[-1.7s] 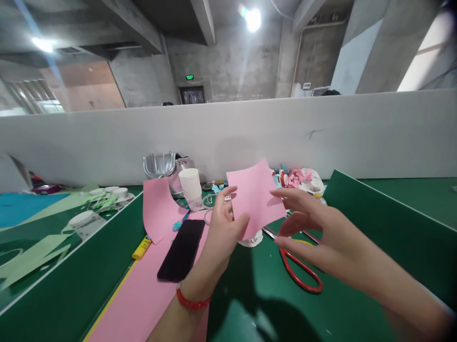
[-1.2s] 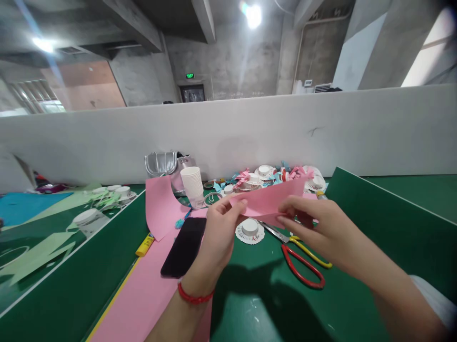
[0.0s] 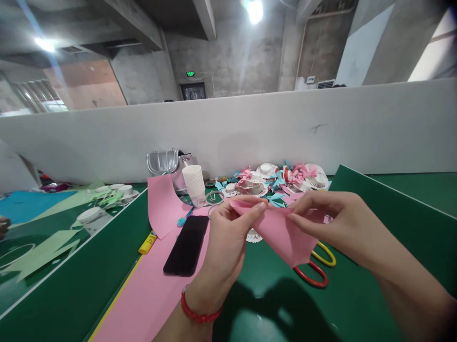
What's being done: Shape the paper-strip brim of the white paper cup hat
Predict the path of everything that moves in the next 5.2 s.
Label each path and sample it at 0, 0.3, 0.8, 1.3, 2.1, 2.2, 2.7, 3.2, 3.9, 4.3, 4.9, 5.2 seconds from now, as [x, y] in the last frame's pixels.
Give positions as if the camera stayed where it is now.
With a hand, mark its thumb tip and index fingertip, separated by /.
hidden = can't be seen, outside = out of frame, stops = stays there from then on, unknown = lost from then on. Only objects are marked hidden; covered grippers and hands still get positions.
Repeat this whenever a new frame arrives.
small pink paper sheet: [283, 231] [286, 228] [290, 230] [292, 233] [292, 233] [292, 233] [292, 233] [297, 227] [297, 226] [293, 227] [284, 268] [283, 269]
left hand: [268, 205]/[266, 202] [277, 218]/[275, 207] [269, 209]/[262, 205] [282, 217]/[279, 218] [281, 214]/[276, 214] [281, 214]/[276, 213] [281, 215]/[277, 216] [267, 207]/[266, 214] [259, 206]/[247, 209] [255, 198]/[245, 205] [258, 244]/[257, 248] [260, 247]/[260, 248]
right hand: [291, 217]/[292, 225] [298, 212]/[306, 220] [297, 212]/[300, 215] [296, 213]/[300, 217] [298, 213]/[301, 209] [297, 214]/[301, 210] [295, 214]/[299, 211] [305, 211]/[308, 207] [304, 214]/[308, 210] [302, 216]/[306, 211] [277, 247]/[280, 245] [277, 248]/[280, 242]

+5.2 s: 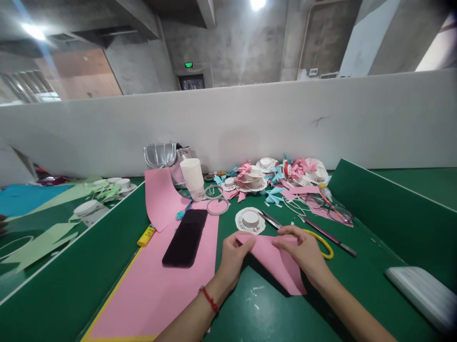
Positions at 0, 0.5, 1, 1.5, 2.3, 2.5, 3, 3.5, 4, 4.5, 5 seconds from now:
small pink paper sheet: [280, 261] [279, 262] [279, 261] [274, 273] [282, 266] [282, 266] [282, 268] [282, 273] stops
left hand: [257, 240]/[257, 241] [263, 246]/[264, 246] [251, 241]/[241, 244] [239, 250]/[224, 249] [254, 241]/[255, 244] [254, 242]/[254, 244] [249, 246]/[242, 250] [247, 239]/[247, 254] [249, 279]/[249, 256] [266, 329]/[263, 272] [274, 340]/[276, 288]
right hand: [275, 241]/[278, 235] [276, 243]/[279, 236] [276, 244]/[281, 236] [268, 252]/[274, 243] [276, 245]/[281, 237] [276, 245]/[280, 237] [277, 247]/[280, 239] [275, 251]/[278, 245] [274, 251]/[275, 248] [274, 251]/[275, 248] [273, 248]/[276, 243]

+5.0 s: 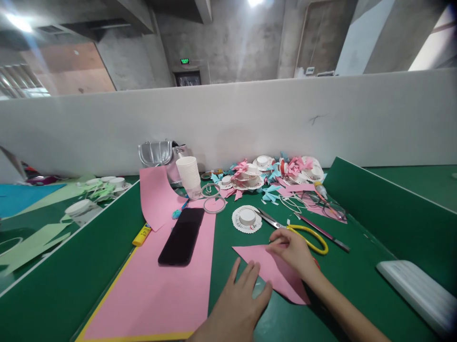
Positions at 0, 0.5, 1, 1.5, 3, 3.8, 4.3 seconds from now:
small pink paper sheet: [275, 270] [272, 252] [279, 252] [274, 257] [272, 276] [268, 250] [267, 242]
left hand: [270, 336]/[272, 286] [257, 233]/[258, 239] [255, 221]/[254, 227] [253, 223]/[249, 237] [257, 288]/[250, 255] [240, 234]/[239, 230] [249, 209]/[249, 207]
right hand: [269, 246]/[272, 241] [277, 234]/[287, 231] [283, 235]/[291, 229] [278, 239]/[285, 236] [276, 255]/[272, 255] [280, 239]/[277, 241] [290, 242]/[285, 246]

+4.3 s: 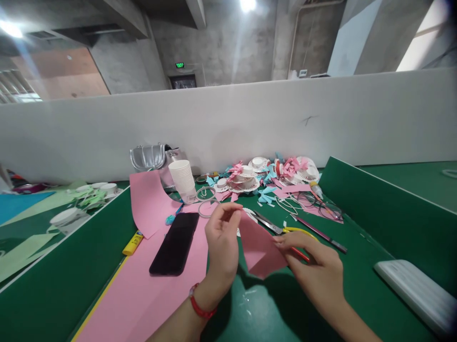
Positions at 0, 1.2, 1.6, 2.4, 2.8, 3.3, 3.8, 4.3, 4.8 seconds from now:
small pink paper sheet: [260, 248] [264, 258] [269, 260] [260, 253] [255, 260] [250, 273] [253, 300] [243, 284] [259, 281]
left hand: [241, 214]/[241, 212] [250, 212]/[249, 218] [260, 221]/[257, 232] [250, 240]/[251, 241] [243, 236]/[246, 241] [245, 243]/[245, 252] [259, 266]/[251, 282] [249, 251]/[243, 264] [249, 255]/[239, 266]
right hand: [284, 246]/[280, 251] [274, 242]/[286, 246] [276, 237]/[275, 243] [269, 236]/[276, 246] [264, 241]/[271, 250] [256, 253]/[260, 258] [256, 257]/[258, 264] [273, 235]/[273, 236] [274, 235]/[291, 246]

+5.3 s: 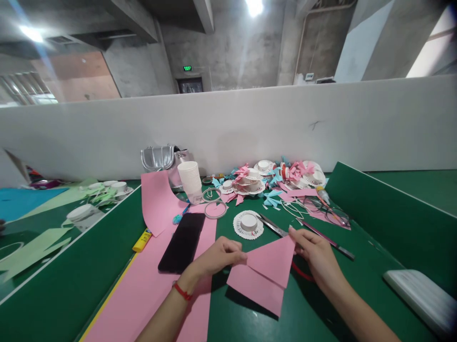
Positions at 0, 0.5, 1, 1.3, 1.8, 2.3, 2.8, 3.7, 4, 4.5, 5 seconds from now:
small pink paper sheet: [265, 273] [264, 274] [263, 273] [262, 281] [268, 287] [255, 278] [256, 255] [261, 269] [265, 267] [268, 262] [277, 227]
left hand: [251, 256]/[232, 266] [260, 254]/[256, 266] [258, 252]/[245, 261] [259, 257]/[247, 265] [264, 274]/[244, 274] [253, 248]/[250, 259] [243, 237]/[238, 241] [275, 264]/[277, 258] [273, 260]/[277, 265] [272, 249]/[276, 255] [277, 214]/[280, 217]
right hand: [289, 230]/[293, 244] [278, 238]/[282, 253] [280, 238]/[280, 250] [279, 239]/[278, 246] [284, 235]/[283, 247] [263, 267]/[266, 269] [268, 254]/[265, 253] [274, 252]/[266, 250] [277, 248]/[273, 252] [281, 245]/[276, 246] [281, 206]/[279, 210]

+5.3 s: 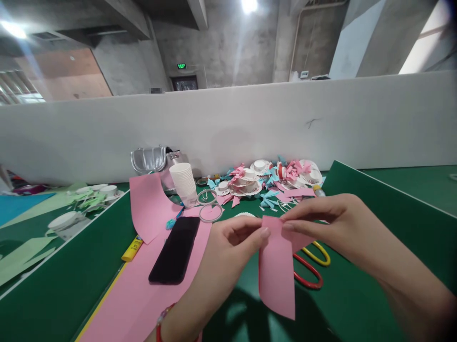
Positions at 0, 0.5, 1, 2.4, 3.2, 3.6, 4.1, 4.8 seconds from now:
small pink paper sheet: [279, 256] [280, 261] [282, 266] [289, 282] [275, 250] [272, 242] [274, 252] [278, 231]
left hand: [271, 231]/[278, 232] [270, 233]/[278, 236] [272, 235]/[279, 228] [276, 244]/[289, 255] [278, 238]/[285, 249] [272, 234]/[267, 253] [269, 237]/[257, 260] [250, 230]/[252, 228]
right hand: [283, 224]/[281, 228] [286, 231]/[280, 233] [288, 232]/[281, 233] [291, 241]/[284, 243] [279, 232]/[271, 225] [279, 237]/[281, 236] [280, 228]/[282, 237] [287, 224]/[296, 225]

